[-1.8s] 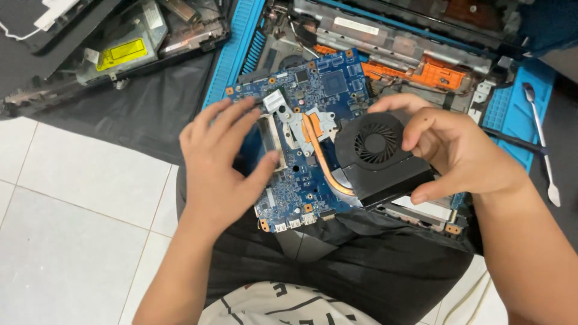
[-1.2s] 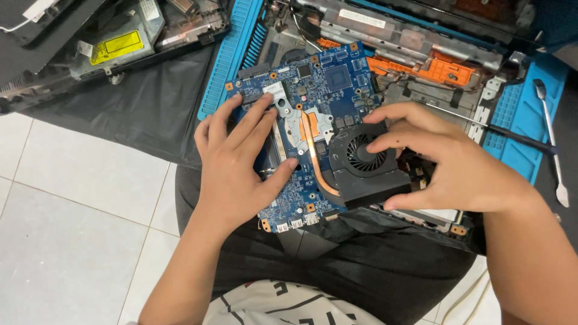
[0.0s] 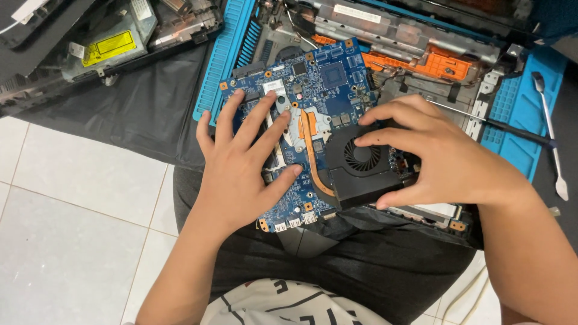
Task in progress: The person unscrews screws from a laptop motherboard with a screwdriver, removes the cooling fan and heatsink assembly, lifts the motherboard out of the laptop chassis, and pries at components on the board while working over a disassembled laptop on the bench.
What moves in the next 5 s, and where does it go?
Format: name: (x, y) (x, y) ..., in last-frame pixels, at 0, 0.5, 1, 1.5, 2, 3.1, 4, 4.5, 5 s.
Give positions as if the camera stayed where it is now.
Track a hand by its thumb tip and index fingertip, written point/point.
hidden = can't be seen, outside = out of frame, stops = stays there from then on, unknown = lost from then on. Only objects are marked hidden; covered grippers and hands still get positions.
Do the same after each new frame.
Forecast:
black cooling fan with copper heatsink: (354, 163) (355, 166) (355, 164) (360, 165) (360, 166) (360, 166) (352, 168) (356, 180) (356, 180)
left hand: (299, 170)/(286, 117) (299, 170)/(288, 120) (298, 169)/(284, 120) (340, 228)/(343, 181) (349, 229)/(357, 183) (342, 234)/(358, 187) (302, 236)/(308, 188) (304, 247)/(304, 205) (296, 237)/(293, 162)
right hand: (381, 208)/(359, 145) (384, 207)/(367, 150) (386, 205)/(369, 146) (413, 157)/(405, 143) (403, 167)/(396, 148) (393, 208)/(372, 152) (387, 210)/(359, 156) (445, 145)/(447, 111) (532, 205)/(561, 195)

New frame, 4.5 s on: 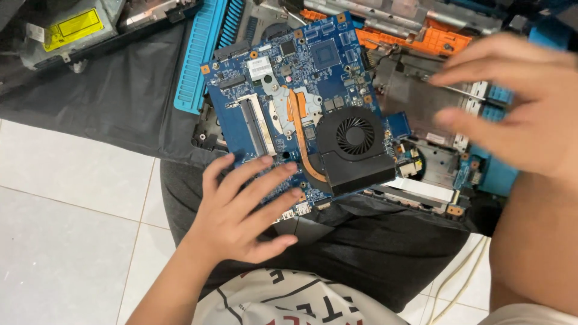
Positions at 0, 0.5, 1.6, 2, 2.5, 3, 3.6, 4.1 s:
black screwdriver with blue cap: (479, 97) (479, 97) (479, 97) (492, 132) (460, 111) (409, 78) (326, 96) (318, 112)
left hand: (296, 235)/(294, 192) (287, 226)/(280, 147) (260, 212)/(254, 157) (256, 209)/(255, 152) (292, 195)/(286, 138) (277, 202)/(279, 147) (272, 196)/(276, 142) (275, 195)/(278, 144)
right hand: (441, 120)/(443, 83) (527, 178)/(556, 167) (555, 187)/outside (524, 162)/(547, 143) unknown

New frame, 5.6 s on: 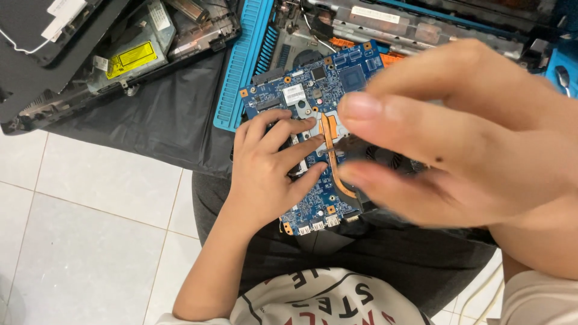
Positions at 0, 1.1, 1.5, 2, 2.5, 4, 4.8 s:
black screwdriver with blue cap: (354, 146) (352, 140) (358, 138) (349, 138) (352, 136) (353, 130) (355, 124)
left hand: (320, 167)/(321, 140) (319, 169)/(320, 141) (318, 169)/(319, 142) (318, 168)/(319, 141) (318, 168)/(317, 141) (315, 170)/(315, 143) (310, 173)/(312, 135)
right hand: (364, 160)/(369, 99) (371, 140)/(368, 92) (371, 157)/(383, 89) (366, 142)/(356, 79) (351, 160)/(371, 113) (340, 154)/(364, 74) (373, 122)/(378, 67)

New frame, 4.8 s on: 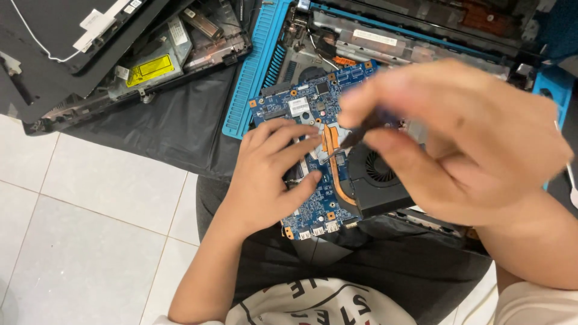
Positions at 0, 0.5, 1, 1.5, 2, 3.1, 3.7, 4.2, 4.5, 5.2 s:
black screwdriver with blue cap: (359, 133) (352, 133) (356, 125) (358, 116) (342, 133) (343, 137) (336, 134) (352, 128) (354, 133) (361, 150)
left hand: (315, 179)/(319, 142) (344, 152)/(348, 125) (348, 152)/(338, 131) (350, 152)/(343, 125) (356, 155)/(336, 122) (339, 153)/(335, 132) (343, 157)/(341, 138) (325, 160)/(330, 128) (300, 178)/(317, 144) (290, 194)/(319, 141)
right hand: (374, 129)/(379, 79) (349, 132)/(358, 76) (343, 145)/(362, 81) (352, 129)/(366, 58) (357, 128)/(355, 88) (359, 137)/(358, 95) (356, 148)/(360, 99) (350, 142)/(365, 91) (347, 149)/(335, 114) (376, 144)/(371, 114)

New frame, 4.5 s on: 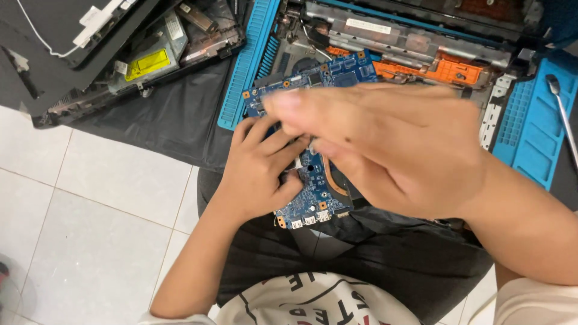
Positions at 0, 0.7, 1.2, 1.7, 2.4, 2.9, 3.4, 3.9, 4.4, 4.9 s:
black screwdriver with blue cap: (328, 121) (327, 134) (336, 139) (347, 128) (346, 141) (343, 130) (329, 120) (315, 132) (336, 106) (361, 76)
left hand: (292, 173)/(307, 139) (283, 189)/(309, 136) (278, 197)/(310, 146) (293, 192)/(312, 149) (290, 192)/(312, 150) (291, 190)/(313, 147) (288, 193)/(310, 149) (292, 191)/(309, 153) (287, 193)/(311, 153) (296, 175)/(302, 141)
right hand: (318, 135)/(297, 99) (344, 128)/(330, 97) (327, 150)/(323, 101) (324, 139)/(329, 82) (324, 140)/(320, 92) (321, 139)/(335, 96) (316, 131)/(325, 82) (303, 139)/(315, 79) (308, 141)/(298, 105) (368, 92)/(376, 24)

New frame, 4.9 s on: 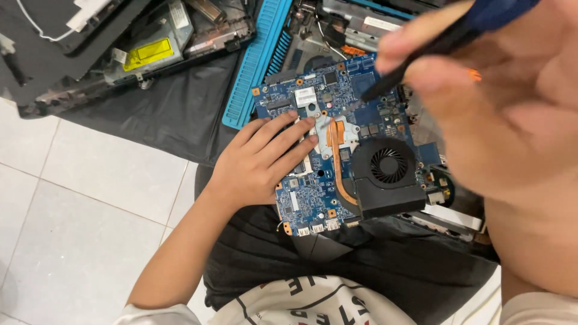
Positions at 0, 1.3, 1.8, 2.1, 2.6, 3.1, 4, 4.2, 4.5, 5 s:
black screwdriver with blue cap: (411, 65) hidden hidden hidden (325, 63) (346, 51) (360, 54) (360, 58) (339, 52) (358, 53)

